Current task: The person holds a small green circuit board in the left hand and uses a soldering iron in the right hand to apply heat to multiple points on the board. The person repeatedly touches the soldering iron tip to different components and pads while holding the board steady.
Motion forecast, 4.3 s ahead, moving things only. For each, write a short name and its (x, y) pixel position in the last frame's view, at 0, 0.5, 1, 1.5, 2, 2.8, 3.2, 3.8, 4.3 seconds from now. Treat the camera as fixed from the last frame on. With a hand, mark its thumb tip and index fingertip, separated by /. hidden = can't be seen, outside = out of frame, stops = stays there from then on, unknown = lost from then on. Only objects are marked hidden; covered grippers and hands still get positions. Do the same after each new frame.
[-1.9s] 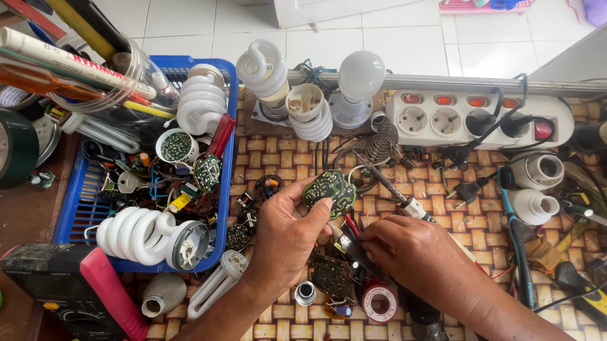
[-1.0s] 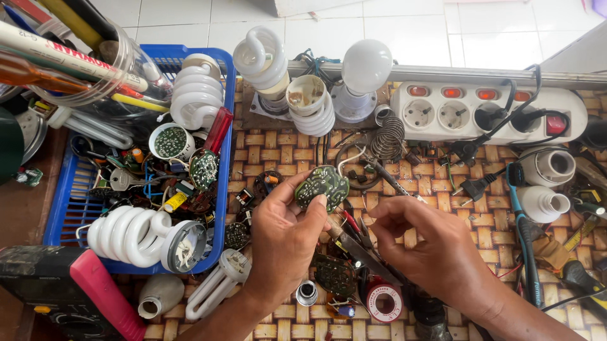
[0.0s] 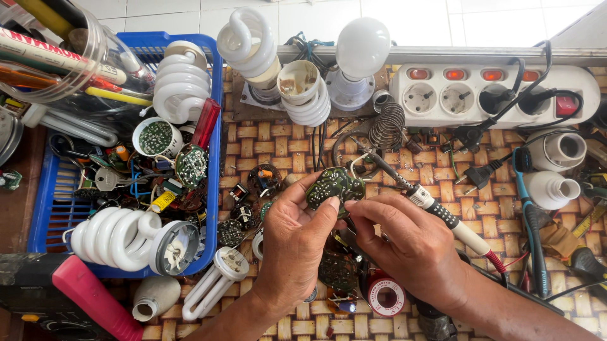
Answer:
small round green circuit board: (336, 189) (338, 189) (335, 195) (309, 183) (301, 179) stops
soldering iron with white and black handle: (421, 198) (421, 198) (421, 198) (420, 196) (423, 192) (413, 212) (411, 211) stops
left hand: (336, 198)/(334, 175) (344, 200)/(336, 175) (340, 203)/(337, 178) (314, 191)/(310, 173) (307, 186)/(301, 166) (310, 188)/(304, 169) (313, 189)/(306, 169) (308, 187)/(301, 170) (307, 186)/(300, 172)
right hand: (358, 214)/(353, 207) (358, 217)/(355, 208) (354, 222)/(358, 218) (420, 216)/(442, 194) (425, 215)/(438, 195) (404, 225)/(426, 206) (402, 224)/(424, 207) (394, 224)/(421, 211) (395, 225)/(423, 213)

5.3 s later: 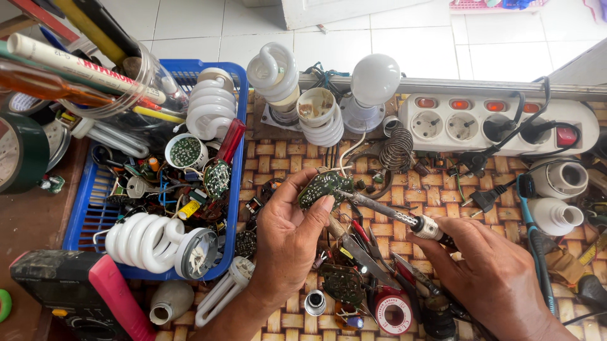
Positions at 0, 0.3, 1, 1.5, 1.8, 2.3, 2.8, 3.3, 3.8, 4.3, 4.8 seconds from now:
left hand: (328, 200)/(321, 173) (332, 202)/(324, 172) (329, 202)/(323, 175) (328, 202)/(323, 174) (328, 201)/(322, 175) (330, 205)/(325, 175) (332, 206)/(331, 177) (333, 208)/(335, 179) (330, 211)/(337, 183) stops
right hand: (421, 241)/(440, 221) (421, 241)/(439, 226) (413, 242)/(439, 229) (416, 243)/(446, 227) (415, 242)/(445, 229) (419, 244)/(442, 230) (426, 240)/(449, 222) (432, 237)/(438, 206) stops

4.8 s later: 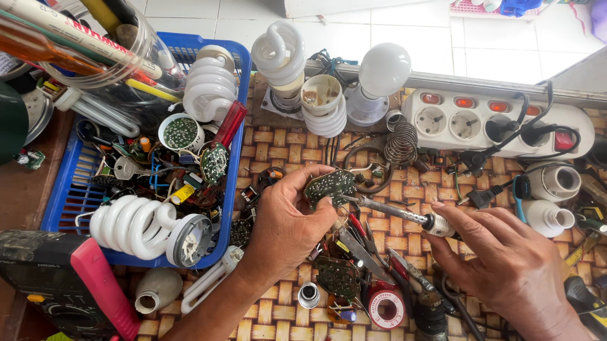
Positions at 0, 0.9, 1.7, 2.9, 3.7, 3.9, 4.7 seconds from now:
small round green circuit board: (330, 188) (331, 185) (334, 188) (339, 188) (341, 192) (337, 191) (285, 187)
soldering iron with white and black handle: (438, 224) (439, 222) (433, 221) (434, 226) (435, 229) (432, 229) (378, 206)
left hand: (327, 203)/(337, 177) (333, 199)/(336, 171) (335, 201)/(343, 178) (340, 203)/(341, 173) (340, 207)/(346, 179) (337, 204)/(341, 176) (291, 200)/(279, 174)
right hand: (428, 230)/(437, 206) (430, 228)/(434, 203) (425, 227)/(433, 201) (423, 233)/(433, 207) (424, 239)/(434, 209) (420, 239)/(433, 211) (357, 231)/(364, 229)

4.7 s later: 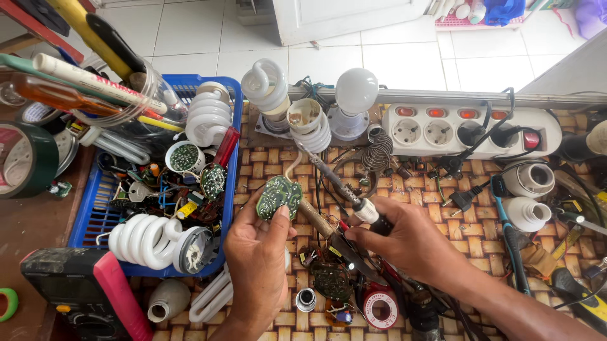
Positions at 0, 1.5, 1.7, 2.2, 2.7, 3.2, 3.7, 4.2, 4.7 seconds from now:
small round green circuit board: (279, 198) (321, 200) (320, 200) (321, 196) (326, 202) (333, 203) stops
soldering iron with white and black handle: (366, 210) (366, 232) (366, 225) (374, 215) (363, 225) (364, 228) (363, 227) (364, 232) (365, 227)
left hand: (284, 209)/(274, 187) (325, 210)/(326, 190) (326, 213)/(327, 194) (325, 210)/(323, 184) (330, 213)/(330, 192) (336, 219)/(332, 188) (332, 216)/(334, 191) (332, 215)/(339, 198) (327, 214)/(336, 192)
right hand: (349, 235)/(355, 233) (347, 248)/(343, 247) (346, 241)/(340, 235) (352, 230)/(350, 228) (344, 238)/(344, 235) (343, 237)/(342, 232) (342, 238)/(342, 231) (343, 237)/(348, 235) (346, 233)/(349, 231)

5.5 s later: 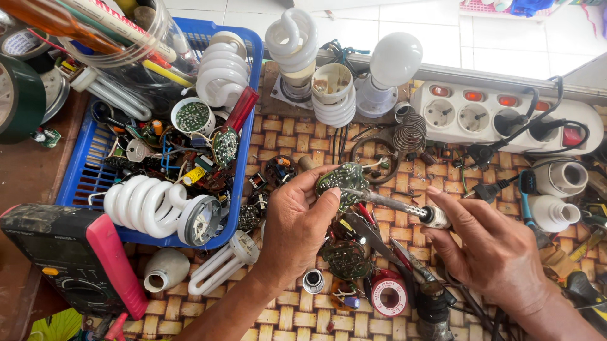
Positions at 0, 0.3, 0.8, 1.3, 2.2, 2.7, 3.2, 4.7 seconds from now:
small round green circuit board: (342, 186) (341, 186) (342, 188) (342, 187) (348, 176) (357, 174) (364, 181) (359, 182)
soldering iron with white and black handle: (434, 217) (434, 216) (431, 215) (429, 215) (436, 208) (449, 209) (449, 217) (449, 218)
left hand: (337, 190)/(345, 169) (335, 191)/(347, 171) (336, 193)/(347, 173) (337, 192)/(347, 173) (345, 181)/(356, 164) (353, 178)/(361, 163) (361, 186)/(366, 169) (358, 192)/(361, 169)
right hand: (432, 230)/(435, 193) (429, 226)/(431, 195) (426, 225)/(427, 196) (423, 226)/(425, 195) (430, 220)/(434, 192) (440, 219)/(447, 190) (444, 227)/(452, 199) (439, 228)/(450, 197)

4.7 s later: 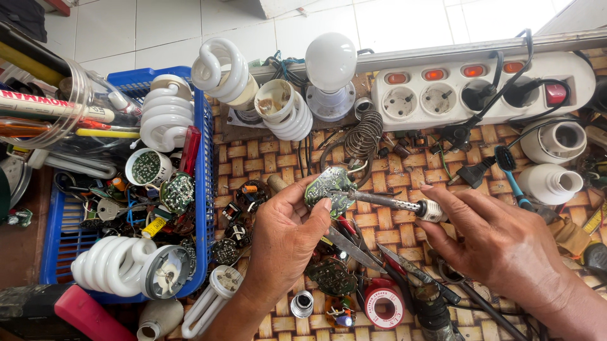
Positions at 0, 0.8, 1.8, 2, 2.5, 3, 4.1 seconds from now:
small round green circuit board: (330, 191) (329, 189) (319, 190) (320, 190) (320, 190) (330, 189) (342, 200)
soldering iron with white and black handle: (432, 210) (429, 213) (423, 212) (424, 213) (426, 213) (428, 210) (456, 207)
left hand: (330, 203)/(331, 177) (329, 199)/(333, 180) (319, 204)/(310, 177) (320, 204)/(311, 176) (322, 204)/(318, 184) (331, 203)/(329, 178) (340, 217)/(339, 184)
right hand: (424, 223)/(428, 188) (423, 226)/(431, 191) (415, 226)/(423, 190) (416, 226)/(426, 192) (417, 224)/(422, 191) (420, 223)/(425, 187) (447, 222)/(447, 185)

